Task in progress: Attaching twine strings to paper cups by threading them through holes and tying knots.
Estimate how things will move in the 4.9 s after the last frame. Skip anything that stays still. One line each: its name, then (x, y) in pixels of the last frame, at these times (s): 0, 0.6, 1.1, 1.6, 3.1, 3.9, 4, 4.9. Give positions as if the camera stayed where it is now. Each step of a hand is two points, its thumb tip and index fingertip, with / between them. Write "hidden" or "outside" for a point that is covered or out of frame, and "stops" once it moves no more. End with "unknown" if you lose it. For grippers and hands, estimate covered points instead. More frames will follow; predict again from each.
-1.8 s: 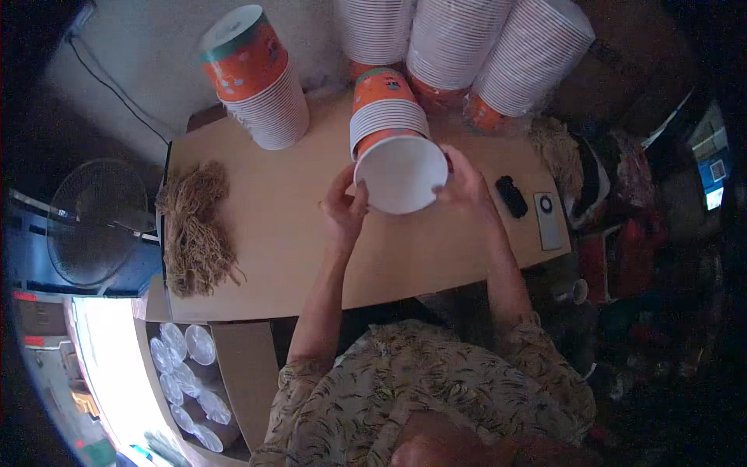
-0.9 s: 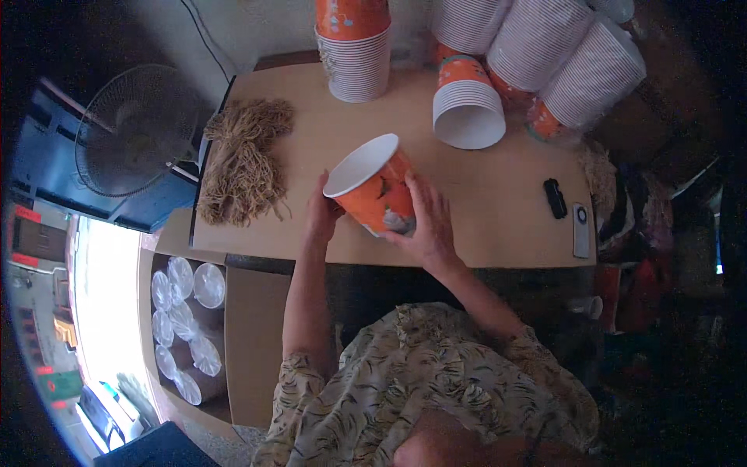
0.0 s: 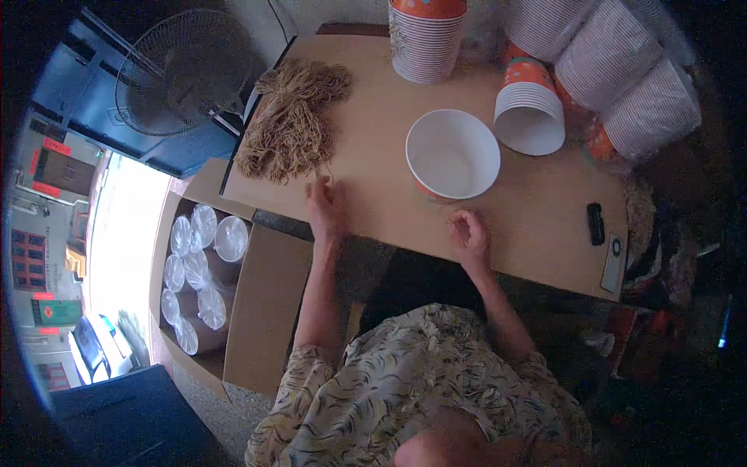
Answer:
orange paper cup with white inside: (452, 158) (452, 158) (452, 158) (452, 158) (433, 195) (411, 173) (408, 168) (430, 227)
piece of tan twine: (328, 170) (376, 199) (428, 231) (430, 230) (451, 234) (436, 199) (426, 189) (442, 236)
left hand: (340, 183)/(335, 182) (418, 267)/(419, 255) (440, 273)/(444, 268) (451, 262)/(455, 254) (420, 245)/(429, 234) (418, 227)/(421, 212) (416, 220)/(423, 203) (403, 214)/(410, 208)
right hand: (452, 224)/(456, 218) (415, 254)/(403, 240) (457, 271)/(458, 268) (467, 255)/(468, 255) (459, 231)/(459, 233) (443, 202)/(442, 194) (434, 189)/(433, 180) (412, 165)/(417, 161)

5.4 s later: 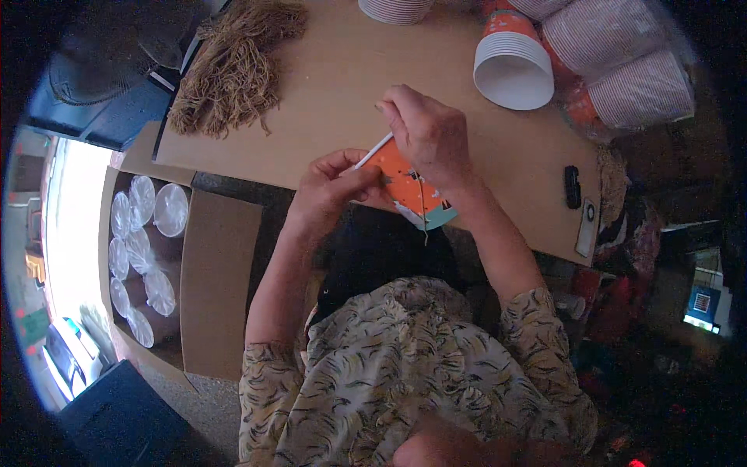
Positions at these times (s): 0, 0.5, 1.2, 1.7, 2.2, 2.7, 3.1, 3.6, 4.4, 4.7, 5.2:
orange paper cup with white inside: (406, 183) (399, 106) (396, 134) (391, 131) (395, 132) (397, 105) (412, 109) (393, 113) (411, 115) stops
piece of tan twine: (421, 196) (447, 155) (416, 180) (415, 175) (414, 176) (411, 145) (397, 176) (378, 175) (414, 164) (419, 163) (418, 170)
left hand: (371, 166)/(377, 163) (381, 183)/(394, 169) (379, 205)/(393, 186) (380, 207)/(393, 185) (380, 205)/(394, 184) (385, 175)/(404, 160) (386, 172)/(402, 159) (366, 175)/(379, 161) (416, 157)/(412, 160) (405, 152)/(397, 170) (406, 154)/(399, 169)
right hand: (384, 108)/(392, 101) (457, 150)/(456, 149) (421, 172)/(425, 173) (420, 168)/(424, 171) (418, 171)/(423, 171) (416, 150)/(416, 140) (403, 178)/(412, 168) (382, 179)/(385, 173) (423, 180)/(429, 175) (433, 171)/(436, 173) (438, 180)/(440, 174)

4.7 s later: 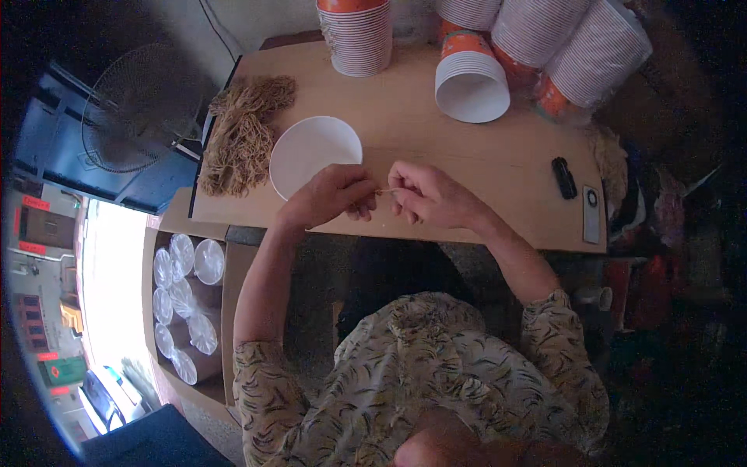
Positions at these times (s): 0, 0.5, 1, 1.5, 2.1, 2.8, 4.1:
piece of tan twine: (386, 190) (386, 196) (379, 184) (372, 181) (372, 185) (369, 187) (365, 188)
left hand: (374, 185)/(373, 200) (374, 186)/(374, 199) (360, 188)/(365, 196) (353, 182)/(359, 187) (363, 193)/(365, 193) (359, 196)/(359, 181) (356, 183)/(362, 183)
right hand: (398, 194)/(401, 196) (402, 200)/(401, 195) (390, 183)/(395, 184) (384, 178)/(387, 181) (380, 172)/(379, 177) (373, 184)/(378, 189) (371, 192)/(373, 182)

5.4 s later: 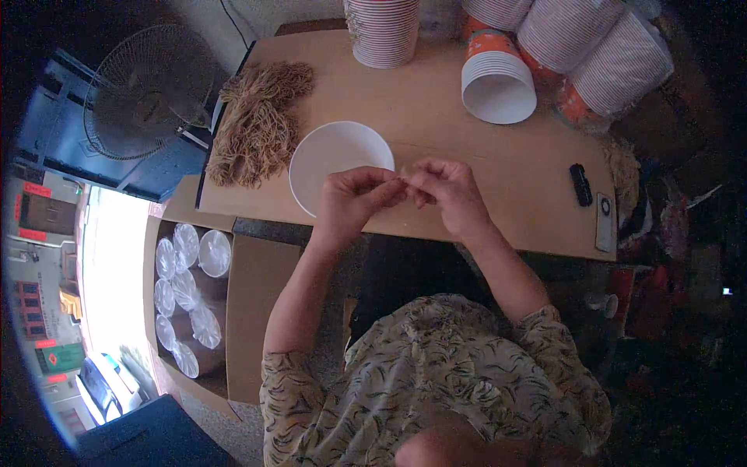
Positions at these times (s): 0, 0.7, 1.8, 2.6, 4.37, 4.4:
piece of tan twine: (403, 179) (399, 181) (407, 185) (405, 183) (431, 196) (433, 193)
left hand: (396, 185)/(398, 181) (394, 184)/(395, 182) (399, 188)/(398, 181) (397, 190)/(396, 186) (404, 203)/(403, 195) (401, 201)/(401, 194)
right hand: (411, 172)/(408, 181) (407, 178)/(405, 181) (415, 184)/(410, 185) (413, 180)/(409, 184) (452, 193)/(452, 191) (456, 192)/(455, 191)

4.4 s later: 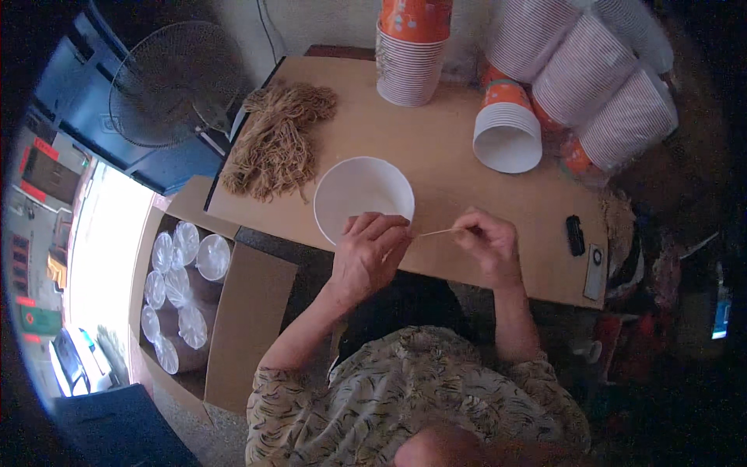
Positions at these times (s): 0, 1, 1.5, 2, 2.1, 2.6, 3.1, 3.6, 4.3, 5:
orange paper cup with white inside: (363, 201) (363, 201) (363, 201) (363, 201) (363, 201) (363, 201) (363, 201) (363, 201) (356, 158) (354, 181)
piece of tan twine: (435, 232) (447, 187) (440, 201) (435, 221) (434, 225) (428, 247) (444, 217) (432, 230) (439, 118) (370, 174)
left hand: (406, 237)/(406, 230) (442, 237)/(440, 213) (409, 267)/(411, 269) (428, 271)/(426, 267) (431, 273)/(429, 267) (417, 244)/(414, 251) (431, 215)/(429, 221) (409, 234)/(413, 237) (338, 209)/(343, 199) (346, 241)/(354, 225)
right hand: (457, 234)/(456, 233) (483, 209)/(469, 198) (473, 218)/(467, 214) (436, 260)/(428, 247) (432, 269)/(427, 265) (439, 250)/(438, 247) (455, 220)/(453, 217) (449, 225)/(443, 222) (478, 121)/(477, 117) (381, 217)/(384, 217)

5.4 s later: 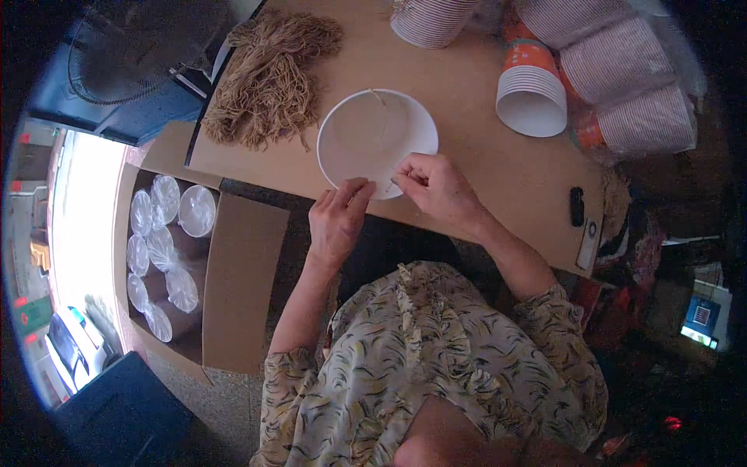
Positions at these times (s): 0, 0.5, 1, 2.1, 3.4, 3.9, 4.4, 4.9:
orange paper cup with white inside: (377, 142) (378, 143) (386, 139) (395, 123) (404, 120) (411, 129) stops
piece of tan twine: (385, 131) (386, 131) (390, 137) (419, 153) (413, 169) (406, 137) (406, 147) (412, 133)
left hand: (361, 201)/(371, 186) (361, 202)/(371, 185) (368, 196)/(380, 184) (394, 179)/(407, 166) (375, 170)/(391, 162) (397, 138)/(407, 157) (391, 143)/(400, 159) (399, 144)/(402, 146)
right hand: (397, 178)/(402, 179) (398, 180)/(404, 183) (396, 181)/(403, 179) (406, 176)/(410, 173) (448, 173)/(454, 170) (416, 145)/(426, 146) (422, 142)/(429, 149) (427, 125)/(422, 128)

